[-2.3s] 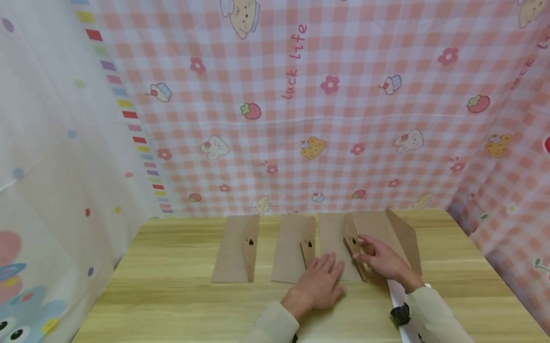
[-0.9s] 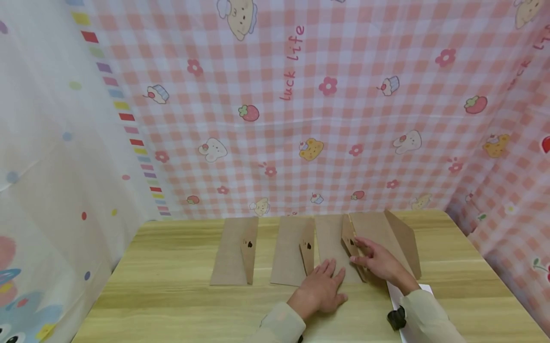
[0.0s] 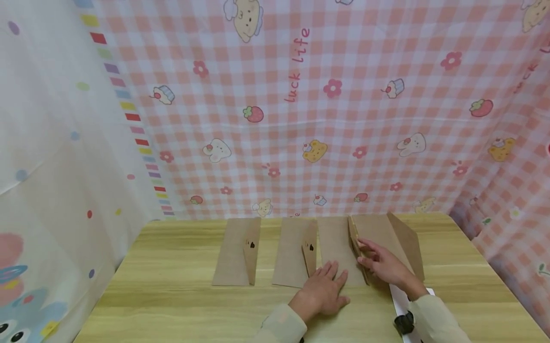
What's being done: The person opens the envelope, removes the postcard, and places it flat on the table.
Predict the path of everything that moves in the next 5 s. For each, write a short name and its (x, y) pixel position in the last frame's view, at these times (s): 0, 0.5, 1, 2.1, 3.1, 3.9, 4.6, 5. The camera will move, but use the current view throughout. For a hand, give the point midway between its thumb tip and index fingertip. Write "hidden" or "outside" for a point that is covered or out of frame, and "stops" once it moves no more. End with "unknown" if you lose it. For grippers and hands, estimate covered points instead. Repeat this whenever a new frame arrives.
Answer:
right hand: (352, 246) (355, 243) (363, 245) (367, 249) (358, 242) (356, 241) stops

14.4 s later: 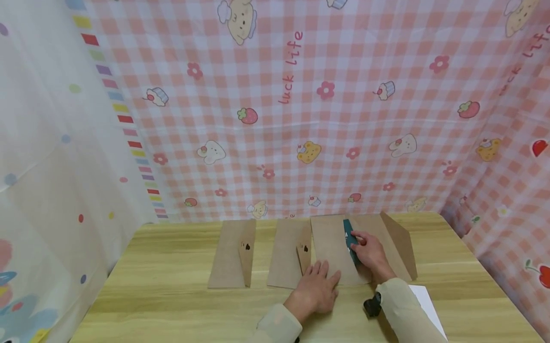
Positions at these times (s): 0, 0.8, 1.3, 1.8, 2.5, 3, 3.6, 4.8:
teal postcard with white characters: (352, 242) (353, 242) (353, 241) (354, 240) (355, 240) (357, 240) (358, 240) (363, 240)
right hand: (347, 236) (349, 236) (351, 235) (354, 234) (358, 233) (360, 233) (360, 234) (366, 233)

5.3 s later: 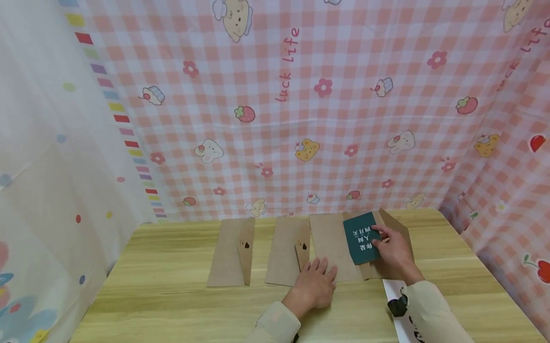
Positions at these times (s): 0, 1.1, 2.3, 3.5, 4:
teal postcard with white characters: (363, 238) (367, 243) (375, 253) (378, 268) (379, 282)
right hand: (367, 231) (372, 233) (378, 237) (380, 252) (380, 261)

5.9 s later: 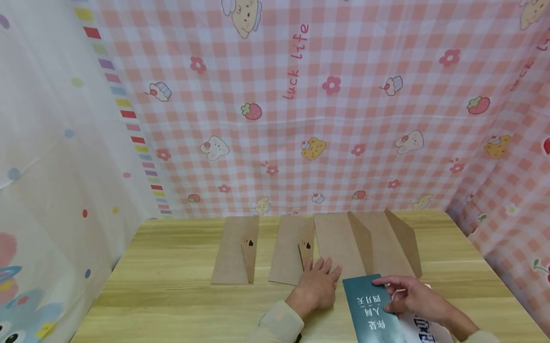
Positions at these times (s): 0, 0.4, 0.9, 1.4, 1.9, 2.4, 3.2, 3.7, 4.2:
right hand: (372, 289) (369, 293) (367, 293) (366, 294) stops

